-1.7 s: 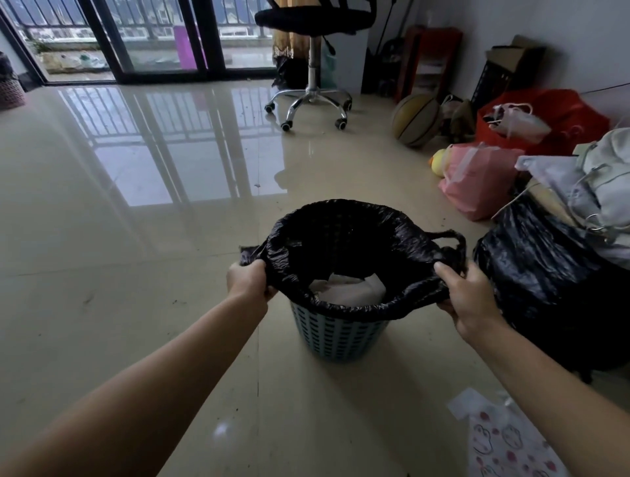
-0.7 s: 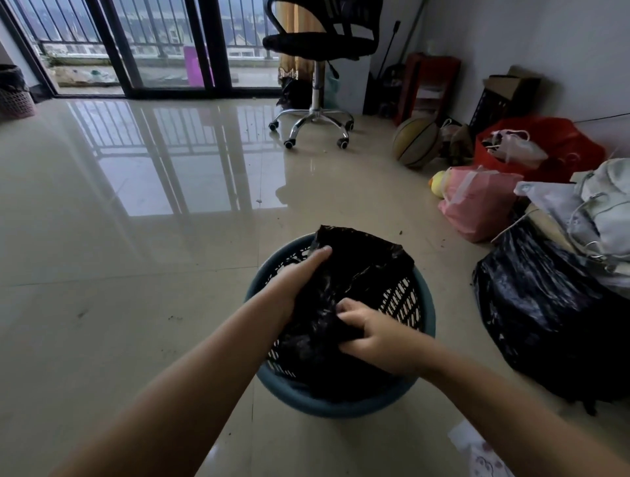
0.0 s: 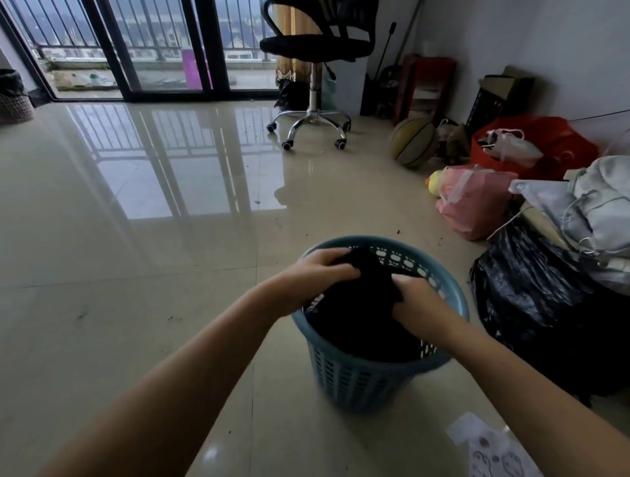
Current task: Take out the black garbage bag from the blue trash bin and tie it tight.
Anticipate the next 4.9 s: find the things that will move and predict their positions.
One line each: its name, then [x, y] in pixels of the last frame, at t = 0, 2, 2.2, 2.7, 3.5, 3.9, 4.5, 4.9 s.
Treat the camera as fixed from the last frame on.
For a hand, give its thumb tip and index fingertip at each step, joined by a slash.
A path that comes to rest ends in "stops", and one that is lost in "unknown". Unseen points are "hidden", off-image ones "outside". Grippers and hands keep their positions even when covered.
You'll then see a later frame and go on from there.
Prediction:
black garbage bag: [362, 310] [352, 383] [346, 378] [339, 338] [306, 366] [304, 342] [317, 341] [316, 347]
blue perforated trash bin: [372, 329] [258, 271] stops
left hand: [358, 273]/[372, 270] [308, 330]/[314, 327] [326, 272]/[331, 293] [318, 251]/[318, 225] [277, 239]/[279, 250] [272, 229]/[293, 221] [319, 235]/[336, 238] [303, 223]/[330, 222]
right hand: [389, 299]/[371, 295] [357, 322]/[361, 312] [338, 331]/[341, 309] [365, 283]/[345, 257] [303, 306]/[294, 286] [374, 230]/[364, 226] [347, 254]/[344, 219] [370, 251]/[363, 256]

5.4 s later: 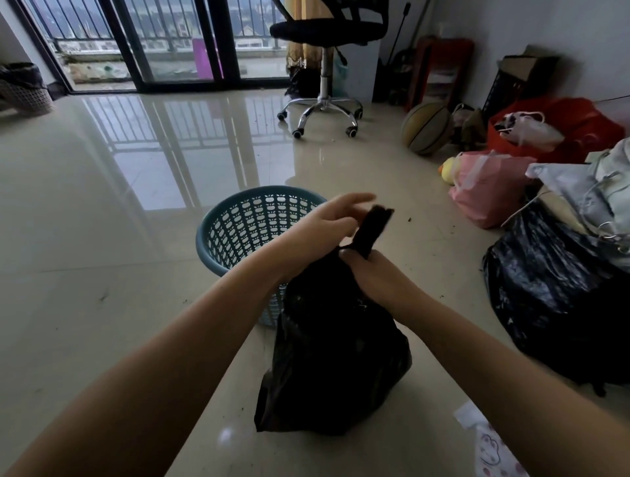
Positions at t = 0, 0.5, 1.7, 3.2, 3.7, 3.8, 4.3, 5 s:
black garbage bag: [333, 344] [352, 341] [338, 369] [340, 357] [355, 372] [355, 381] [350, 384] hidden
left hand: [352, 227]/[376, 198] [346, 280]/[357, 290] [245, 340]/[242, 348] [359, 281]/[373, 276] [370, 295]/[374, 297] [359, 288]/[362, 296] [348, 358]/[339, 375] unknown
right hand: [337, 251]/[336, 276] [365, 259]/[359, 297] [428, 317]/[439, 364] [375, 250]/[363, 249] [363, 280]/[365, 290] [371, 279]/[373, 290] [365, 359]/[368, 368] unknown

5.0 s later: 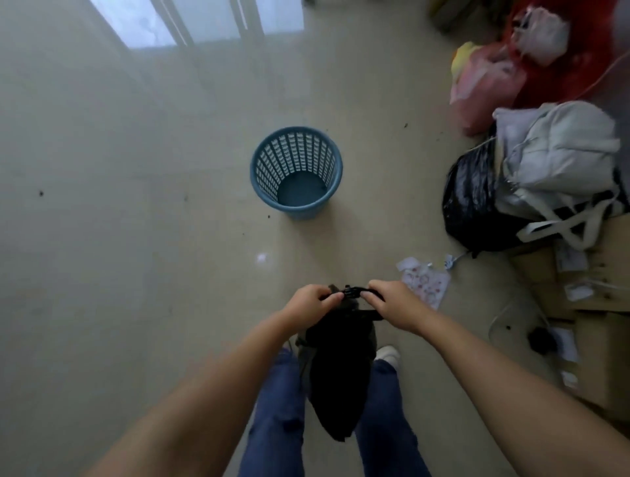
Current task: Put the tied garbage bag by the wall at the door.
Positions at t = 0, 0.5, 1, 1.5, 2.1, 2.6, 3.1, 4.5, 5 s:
black garbage bag: [340, 364] [324, 360] outside outside hidden hidden hidden hidden hidden
left hand: [341, 295]/[332, 311] [375, 378]/[337, 383] outside unknown
right hand: [361, 293]/[374, 303] [407, 410]/[412, 431] outside unknown

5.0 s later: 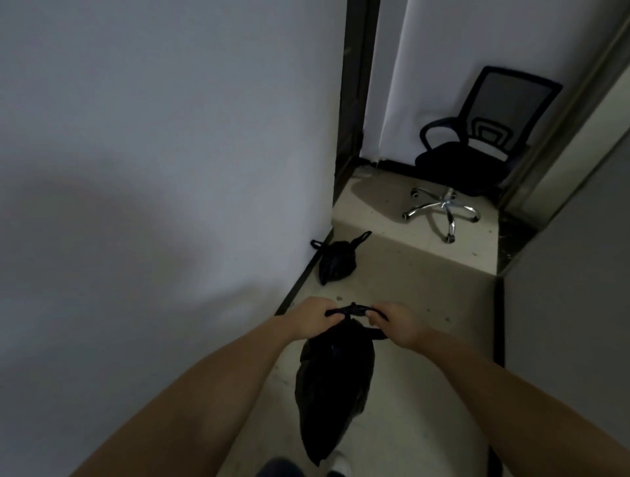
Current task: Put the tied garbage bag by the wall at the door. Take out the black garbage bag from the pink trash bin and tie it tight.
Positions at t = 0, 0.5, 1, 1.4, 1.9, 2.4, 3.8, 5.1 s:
black garbage bag: [334, 379] [331, 275] [322, 271] [313, 285] [317, 289] [317, 289] hidden hidden
left hand: [343, 315]/[330, 325] [332, 243]/[328, 248] [297, 236]/[299, 237] [290, 235]/[289, 240] [298, 227]/[299, 231] [311, 191]/[312, 189] outside unknown
right hand: [368, 309]/[374, 323] [349, 236]/[351, 246] [321, 251]/[322, 256] [317, 275]/[317, 279] [333, 245]/[335, 243] [330, 183]/[331, 181] outside unknown

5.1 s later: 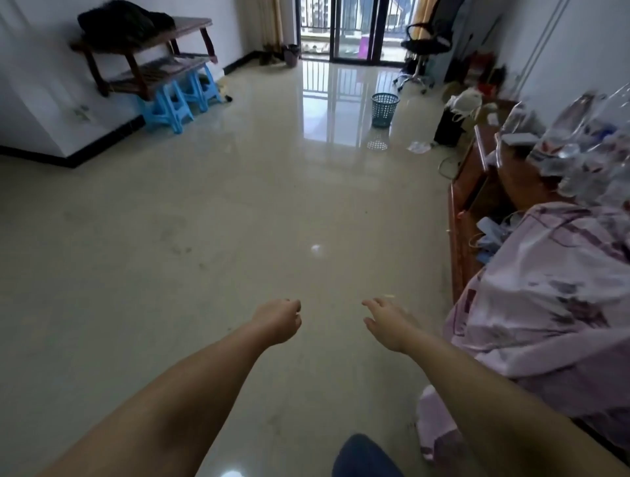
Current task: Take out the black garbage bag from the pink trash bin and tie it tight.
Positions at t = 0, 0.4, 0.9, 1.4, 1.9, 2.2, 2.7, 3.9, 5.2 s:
left hand: [297, 312]/[296, 307] [306, 196]/[304, 198] [286, 132]/[285, 135] [292, 93]/[292, 97] [290, 73]/[290, 78] [292, 58]/[291, 62] [298, 47]/[298, 51] [288, 23]/[287, 26] [284, 22]/[284, 23]
right hand: [365, 317]/[364, 302] [359, 194]/[358, 190] [322, 130]/[322, 129] [321, 94]/[322, 95] [313, 69]/[312, 70] [311, 55]/[311, 56] [318, 46]/[317, 48] [299, 24]/[299, 27] [293, 23]/[294, 27]

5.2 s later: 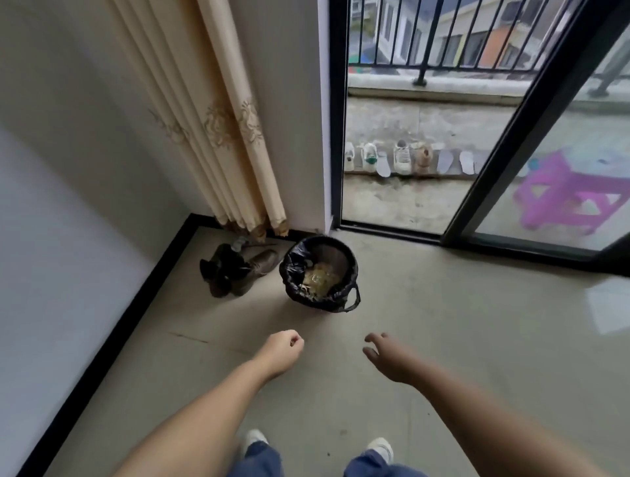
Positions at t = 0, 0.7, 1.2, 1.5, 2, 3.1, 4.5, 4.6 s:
black garbage bag with food scraps: [320, 272] [320, 274] [322, 271] [321, 281] [318, 289] [313, 297] [344, 323] [343, 320]
pink perforated trash bin: [321, 295] [321, 295] [321, 295] [320, 287] [311, 291] [312, 298] [296, 272] [296, 272]
left hand: [299, 342]/[301, 353] [283, 281]/[297, 287] [284, 269]/[283, 267] [311, 275]/[317, 270] [307, 264]/[308, 266] [277, 290]/[277, 283] [324, 295]/[327, 295] [314, 281]/[319, 282]
right hand: [365, 346]/[368, 339] [340, 292]/[330, 298] [352, 283]/[350, 280] [340, 273]/[333, 273] [329, 294]/[316, 295] [328, 280]/[322, 279] [332, 302]/[337, 300] [337, 295]/[343, 298]

